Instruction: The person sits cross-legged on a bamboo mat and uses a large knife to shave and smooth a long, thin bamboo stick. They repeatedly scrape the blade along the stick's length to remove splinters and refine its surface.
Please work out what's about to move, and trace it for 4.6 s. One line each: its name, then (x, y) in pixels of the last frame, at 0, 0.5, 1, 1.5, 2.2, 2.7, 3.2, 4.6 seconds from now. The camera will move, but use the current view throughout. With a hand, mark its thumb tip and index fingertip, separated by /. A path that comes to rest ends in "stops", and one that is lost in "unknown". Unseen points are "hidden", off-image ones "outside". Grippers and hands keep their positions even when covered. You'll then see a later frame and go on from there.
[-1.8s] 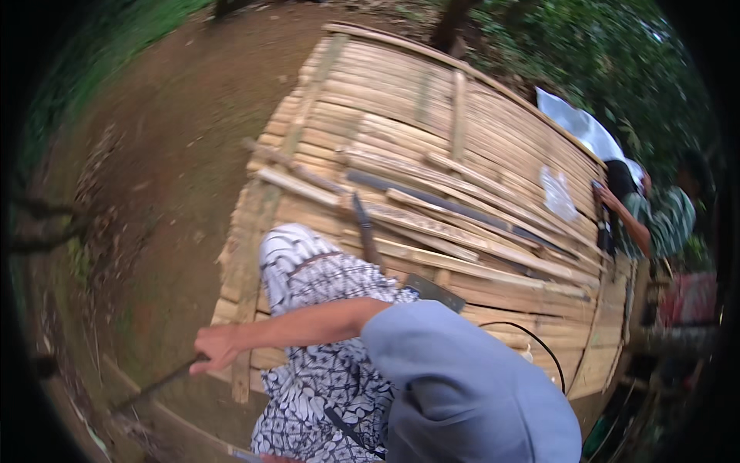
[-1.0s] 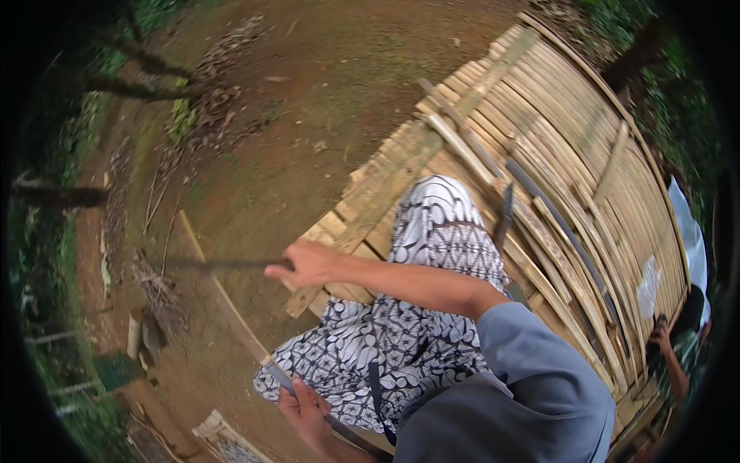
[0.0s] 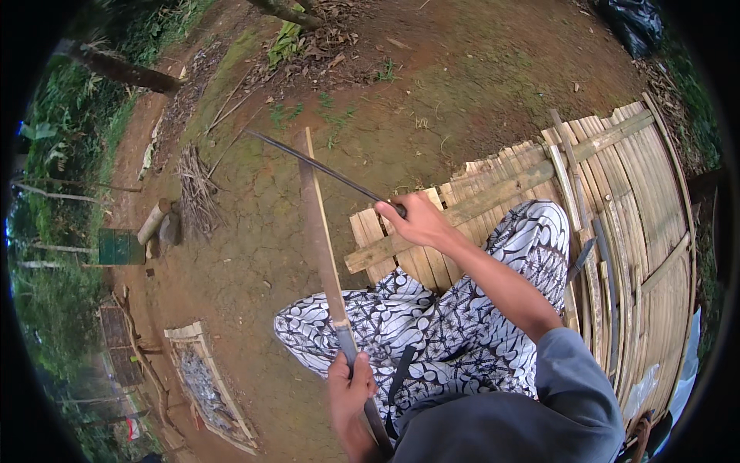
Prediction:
large knife with wooden handle: (335, 175) (350, 182) (327, 271) (330, 239) (351, 164) (361, 139) (306, 277) (405, 143)
long thin bamboo strip: (340, 322) (339, 312) (344, 301) (336, 319) (319, 315) (366, 308) (350, 295) (343, 316)
left hand: (362, 352)/(361, 365) (364, 345)/(362, 357) (356, 336)/(362, 355) (353, 348)/(357, 370) (343, 341)/(344, 362) (383, 341)/(384, 343) (368, 338)/(369, 322) (355, 344)/(360, 355)
right hand: (378, 206)/(399, 221) (374, 201)/(391, 214) (375, 265)/(389, 242) (377, 251)/(397, 237) (392, 192)/(413, 200) (394, 186)/(403, 199) (358, 290)/(375, 276) (389, 193)/(409, 202)

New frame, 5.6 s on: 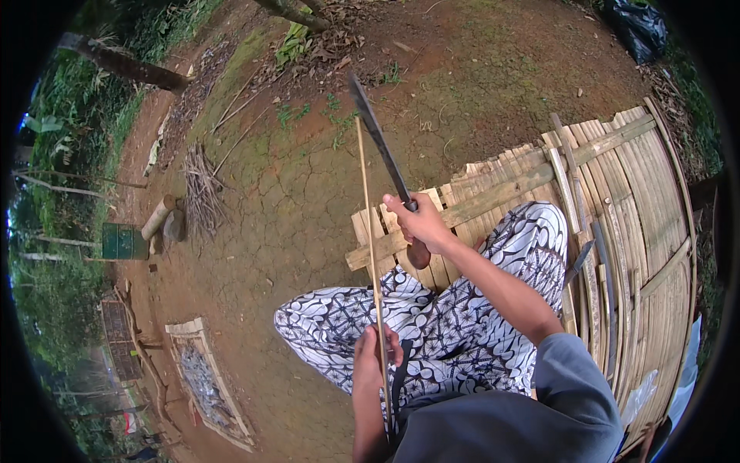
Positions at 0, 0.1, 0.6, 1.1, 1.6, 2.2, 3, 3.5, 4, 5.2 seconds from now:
large knife with wooden handle: (388, 162) (363, 167) (325, 309) (326, 332) (327, 314) (323, 267) (325, 256) (327, 217) (355, 170) (375, 172)
long thin bamboo strip: (378, 301) (353, 300) (333, 300) (352, 298) (349, 311) (333, 314) (323, 317) (321, 321) (330, 321) (345, 321)
left hand: (367, 326)/(391, 331) (347, 324)/(372, 334) (328, 326)/(351, 343) (346, 325)/(367, 342) (345, 330)/(365, 346) (340, 343)/(352, 355) (327, 346)/(348, 361) (322, 351)/(345, 364) (330, 359)/(352, 373) (342, 362)/(365, 378)
right hand: (386, 201)/(393, 214) (383, 208)/(390, 225) (371, 298)/(380, 275) (372, 318)/(380, 291) (369, 299)/(381, 276) (372, 270)/(390, 256) (378, 256)/(391, 247) (376, 237)/(391, 233) (386, 203)/(400, 213) (396, 191)/(411, 202)

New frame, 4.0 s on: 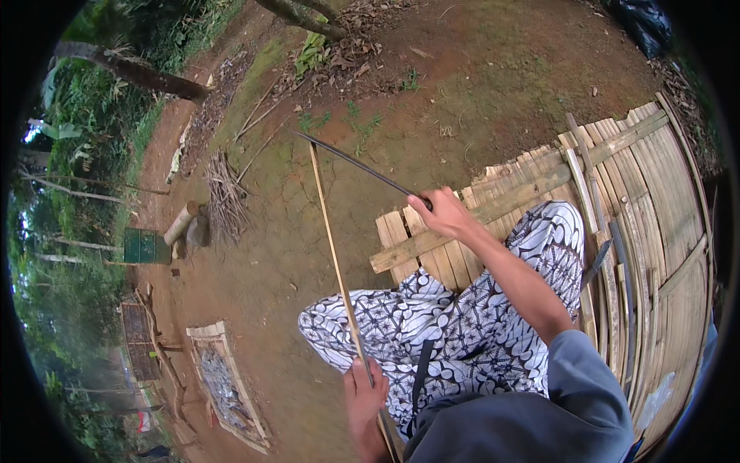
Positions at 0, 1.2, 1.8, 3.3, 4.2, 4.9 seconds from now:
large knife with wooden handle: (376, 175) (395, 176) (365, 197) (352, 322) (352, 279) (354, 245)
long thin bamboo strip: (351, 321) (366, 320) (369, 310) (366, 294) (366, 299) (381, 304)
left hand: (351, 358)/(371, 372) (362, 360)/(384, 376) (376, 338)/(384, 344) (380, 321)/(385, 324) (384, 325)/(387, 333) (398, 332)/(400, 339)
right hand: (406, 206)/(420, 216) (416, 194)/(431, 206) (406, 224)/(416, 225) (391, 310)/(401, 283) (394, 282)/(407, 258) (402, 249)/(420, 230)

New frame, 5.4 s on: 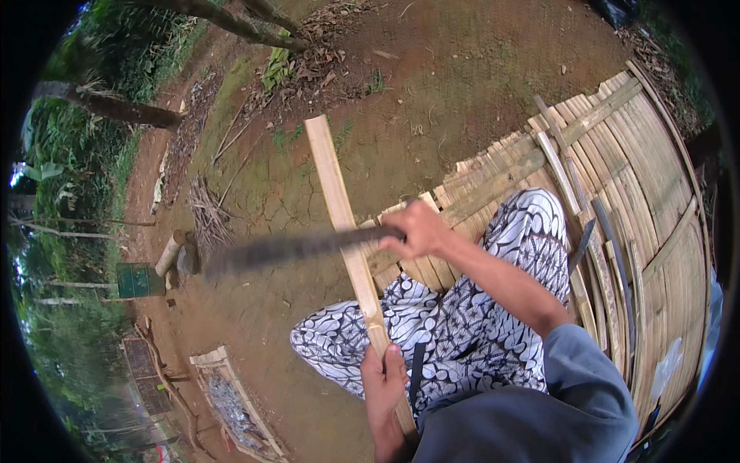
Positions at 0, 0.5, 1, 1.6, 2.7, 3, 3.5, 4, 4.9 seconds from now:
large knife with wooden handle: (318, 244) (351, 315) (339, 250) (329, 259) (337, 193) (359, 196) (379, 146) (335, 326) (335, 285)
long thin bamboo strip: (372, 316) (369, 315) (366, 318) (366, 327) (363, 339) (359, 341) (340, 328) (357, 308) (359, 311)
left hand: (393, 346)/(397, 351) (389, 344)/(391, 351) (387, 346)/(390, 352) (386, 352)/(387, 360) (384, 365)/(386, 375) (384, 372)/(384, 381) (363, 347)/(368, 350) (374, 332)/(382, 325) (373, 335)/(384, 341)
right hand: (377, 249)/(399, 235) (382, 293)/(389, 266) (385, 245)/(397, 231) (382, 253)/(386, 234) (382, 210)/(400, 201) (386, 213)/(409, 207) (407, 174)/(419, 185) (374, 311)/(385, 287) (377, 284)/(393, 264)

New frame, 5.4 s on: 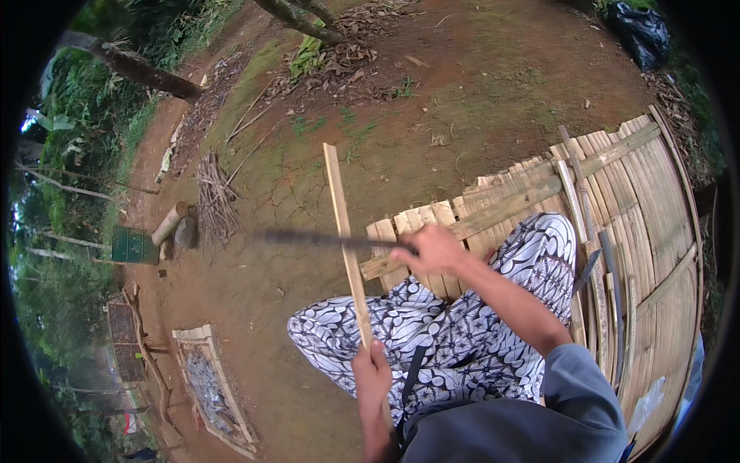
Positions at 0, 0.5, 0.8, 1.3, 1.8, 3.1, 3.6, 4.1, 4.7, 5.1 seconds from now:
large knife with wooden handle: (347, 242) (350, 275) (349, 259) (330, 270) (354, 318) (350, 327) (329, 285) (419, 144) (450, 143) (454, 142)
long thin bamboo strip: (362, 315) (354, 314) (362, 310) (361, 303) (380, 312) (352, 303) (412, 295) (376, 321) (379, 314) (377, 311)
left hand: (377, 343)/(381, 351) (366, 351)/(368, 355) (375, 338)/(376, 344) (382, 339)/(380, 345) (391, 351)/(390, 357) (360, 338)/(362, 344) (413, 324)/(405, 329) (379, 340)/(371, 350) (383, 334)/(375, 345) (381, 333)/(372, 344)
right hand: (393, 258)/(409, 251) (390, 273)/(406, 251) (390, 267)/(408, 255) (377, 278)/(396, 262) (390, 285)/(400, 260) (384, 303)/(398, 274) (375, 285)/(386, 267) (416, 185)/(413, 207) (424, 183)/(424, 190) (423, 183)/(429, 191)

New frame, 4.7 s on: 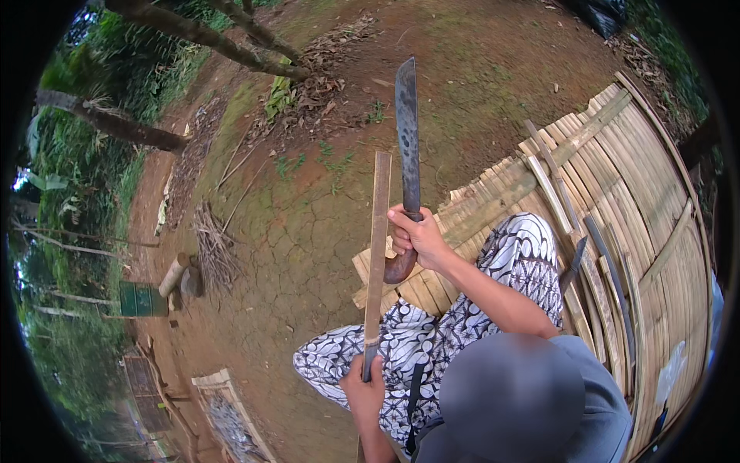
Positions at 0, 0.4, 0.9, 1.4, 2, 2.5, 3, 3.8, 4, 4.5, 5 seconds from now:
large knife with wooden handle: (409, 168) (413, 166) (427, 172) (408, 164) (371, 205) (314, 387) (322, 382) (321, 360) (321, 355) (326, 325) (324, 332)
long thin bamboo strip: (371, 339) (369, 336) (331, 277) (284, 247) (301, 346) (331, 368) (325, 376) (313, 371) (309, 373) (311, 372) (309, 381)
left hand: (378, 357)/(373, 368) (375, 357)/(369, 368) (315, 313)/(310, 311) (220, 275)/(218, 265) (204, 421)/(256, 416) outside/(309, 449) outside/(310, 452) (262, 458)/(302, 448) (246, 447)/(285, 447) (245, 456)/(287, 452) outside/(286, 461)
right hand: (391, 212)/(392, 218) (389, 212)/(396, 218) (397, 209)/(397, 215) (382, 208)/(382, 219) (384, 252)/(390, 273) (377, 404)/(384, 396) (377, 387)/(390, 380) (370, 340)/(399, 349) (367, 359)/(387, 360) (365, 333)/(389, 336) (369, 334)/(393, 335)

